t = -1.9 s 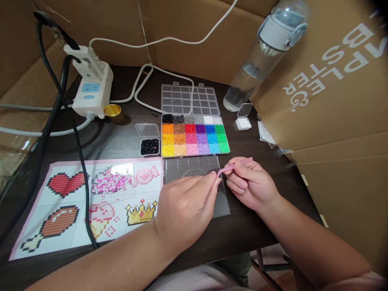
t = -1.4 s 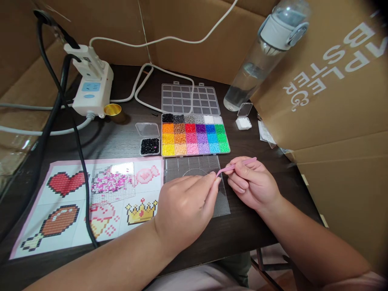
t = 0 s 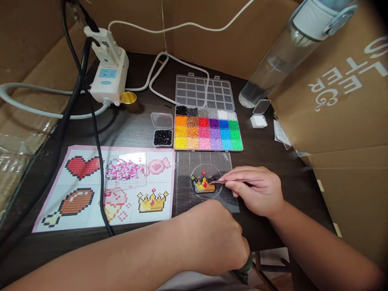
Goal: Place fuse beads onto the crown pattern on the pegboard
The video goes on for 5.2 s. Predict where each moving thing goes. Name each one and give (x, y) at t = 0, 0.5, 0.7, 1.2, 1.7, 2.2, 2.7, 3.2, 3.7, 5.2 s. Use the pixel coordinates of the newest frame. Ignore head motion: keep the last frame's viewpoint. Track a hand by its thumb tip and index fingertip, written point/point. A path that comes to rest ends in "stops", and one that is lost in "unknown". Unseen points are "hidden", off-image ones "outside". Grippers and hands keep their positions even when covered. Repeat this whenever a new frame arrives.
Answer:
pink tweezers: (233, 181) (232, 181) (232, 182) (252, 144) (214, 127) (210, 133) (210, 135) (210, 134) (229, 130) (238, 191)
left hand: (238, 255)/(228, 249) (237, 254)/(228, 248) (238, 255)/(228, 250) (237, 262)/(218, 246) (230, 256)/(216, 246) (219, 248)/(215, 250) (217, 247)/(214, 248) (219, 253)/(218, 254) (239, 263)/(224, 253) (234, 261)/(222, 256)
right hand: (227, 183)/(222, 183) (226, 183)/(221, 183) (226, 183)/(221, 183) (248, 143)/(242, 144) (202, 125)/(200, 128) (204, 132)/(198, 132) (201, 133)/(196, 133) (201, 134)/(195, 134) (220, 130)/(215, 128) (230, 191)/(225, 187)

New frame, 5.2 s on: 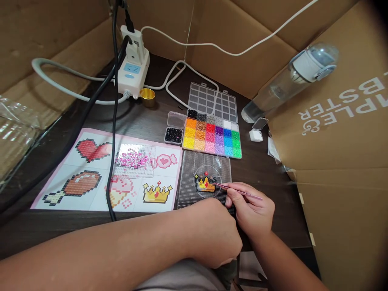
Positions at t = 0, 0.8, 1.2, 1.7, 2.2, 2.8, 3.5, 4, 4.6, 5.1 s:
pink tweezers: (238, 191) (243, 130) (225, 137) (219, 137) (218, 136) (236, 136) (251, 188) (241, 187) (240, 187) (244, 173)
left hand: (227, 256)/(216, 251) (233, 264)/(212, 247) (225, 253)/(211, 243) (217, 250)/(210, 246) (221, 249)/(211, 248) (227, 250)/(212, 247) (248, 196)/(228, 199) (215, 130)/(222, 122) (176, 119)/(178, 101) (178, 137)/(189, 128)
right hand: (230, 191)/(226, 186) (236, 124)/(230, 129) (216, 131)/(211, 132) (210, 132)/(207, 133) (209, 133)/(207, 134) (229, 130)/(225, 133) (236, 183)/(230, 182) (232, 183)/(225, 183) (233, 185)/(227, 183) (244, 173)/(242, 169)

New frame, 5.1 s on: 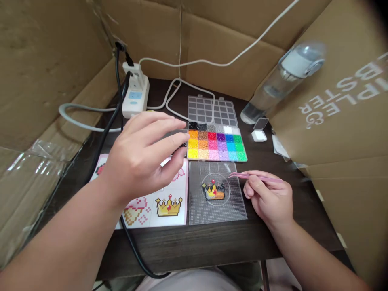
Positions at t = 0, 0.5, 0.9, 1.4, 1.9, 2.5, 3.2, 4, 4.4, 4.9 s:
pink tweezers: (251, 177) (233, 145) (222, 144) (222, 145) (221, 145) (221, 145) (221, 145) (223, 159) (217, 173) (221, 143)
left hand: (181, 153)/(190, 144) (158, 134)/(167, 121) (163, 137)/(171, 125) (169, 140)/(174, 130) (170, 139)/(177, 133) (170, 141)/(176, 134) (171, 141)/(178, 135) (193, 158)/(196, 130) (201, 178)/(198, 179) (187, 157)/(187, 150)
right hand: (251, 177)/(248, 173) (222, 141)/(220, 141) (215, 143)/(213, 142) (213, 144)/(211, 143) (212, 143)/(210, 143) (213, 143)/(211, 143) (212, 144)/(210, 143) (214, 159)/(211, 155) (216, 179)/(209, 179) (221, 148)/(215, 146)

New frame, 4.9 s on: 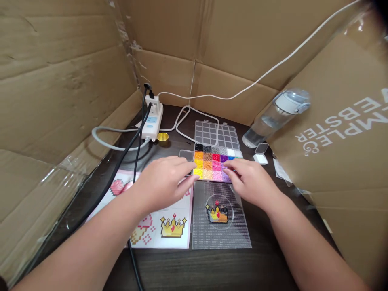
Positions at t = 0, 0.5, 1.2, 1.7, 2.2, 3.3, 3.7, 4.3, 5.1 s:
pink tweezers: (226, 165) (222, 172) (222, 172) (222, 173) (254, 183) (248, 228) (248, 228) (248, 228) (238, 165)
left hand: (197, 178)/(196, 171) (194, 175)/(192, 173) (194, 176)/(191, 175) (194, 176)/(191, 174) (194, 173)/(191, 173) (199, 177)/(195, 177) (199, 178)/(193, 176) (198, 178)/(194, 177) (192, 175)/(190, 176)
right hand: (226, 170)/(221, 168) (218, 173)/(215, 175) (218, 173)/(214, 175) (218, 173)/(214, 177) (251, 188)/(245, 184) (245, 230)/(239, 225) (246, 230)/(240, 225) (246, 231)/(240, 225) (236, 168)/(231, 168)

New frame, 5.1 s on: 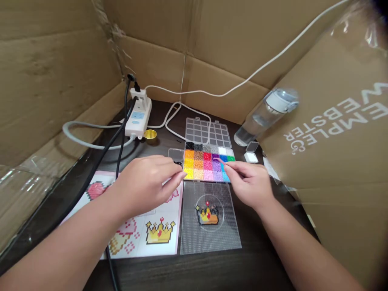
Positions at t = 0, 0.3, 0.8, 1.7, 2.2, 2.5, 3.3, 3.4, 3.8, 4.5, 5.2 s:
pink tweezers: (229, 166) (218, 171) (215, 173) (214, 173) (214, 173) (241, 198) (239, 228) stops
right hand: (228, 168)/(223, 169) (214, 172)/(210, 175) (211, 174)/(207, 178) (210, 173)/(206, 177) (212, 173)/(208, 175) (239, 202)/(234, 197) (238, 232)/(231, 225) stops

